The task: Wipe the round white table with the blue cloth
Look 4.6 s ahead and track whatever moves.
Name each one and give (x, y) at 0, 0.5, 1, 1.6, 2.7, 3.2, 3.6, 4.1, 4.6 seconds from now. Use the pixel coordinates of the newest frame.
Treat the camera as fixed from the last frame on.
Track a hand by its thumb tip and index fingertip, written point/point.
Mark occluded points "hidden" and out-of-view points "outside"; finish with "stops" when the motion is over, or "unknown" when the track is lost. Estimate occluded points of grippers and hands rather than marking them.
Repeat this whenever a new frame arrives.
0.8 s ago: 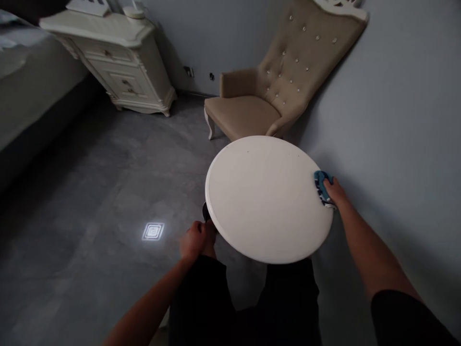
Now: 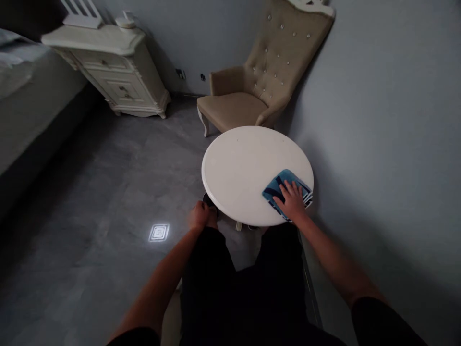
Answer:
blue houndstooth patterned cloth: (287, 193) (282, 215) (274, 247) (260, 247) (259, 237) (266, 225) (258, 203) (259, 212) (262, 222)
left hand: (206, 205)/(207, 207) (211, 216)/(213, 215) (226, 234)/(240, 226) (233, 247)/(228, 231) (257, 253)/(251, 246) (225, 197)/(220, 202) (230, 187)/(222, 190) (231, 212)/(228, 217) (228, 222)/(226, 218)
right hand: (274, 198)/(279, 186) (274, 235)/(269, 218) (298, 235)/(287, 225) (277, 257)/(278, 232) (261, 246)/(262, 228) (303, 200)/(297, 199) (284, 190)/(286, 194) (286, 200)/(287, 204) (289, 212)/(289, 216)

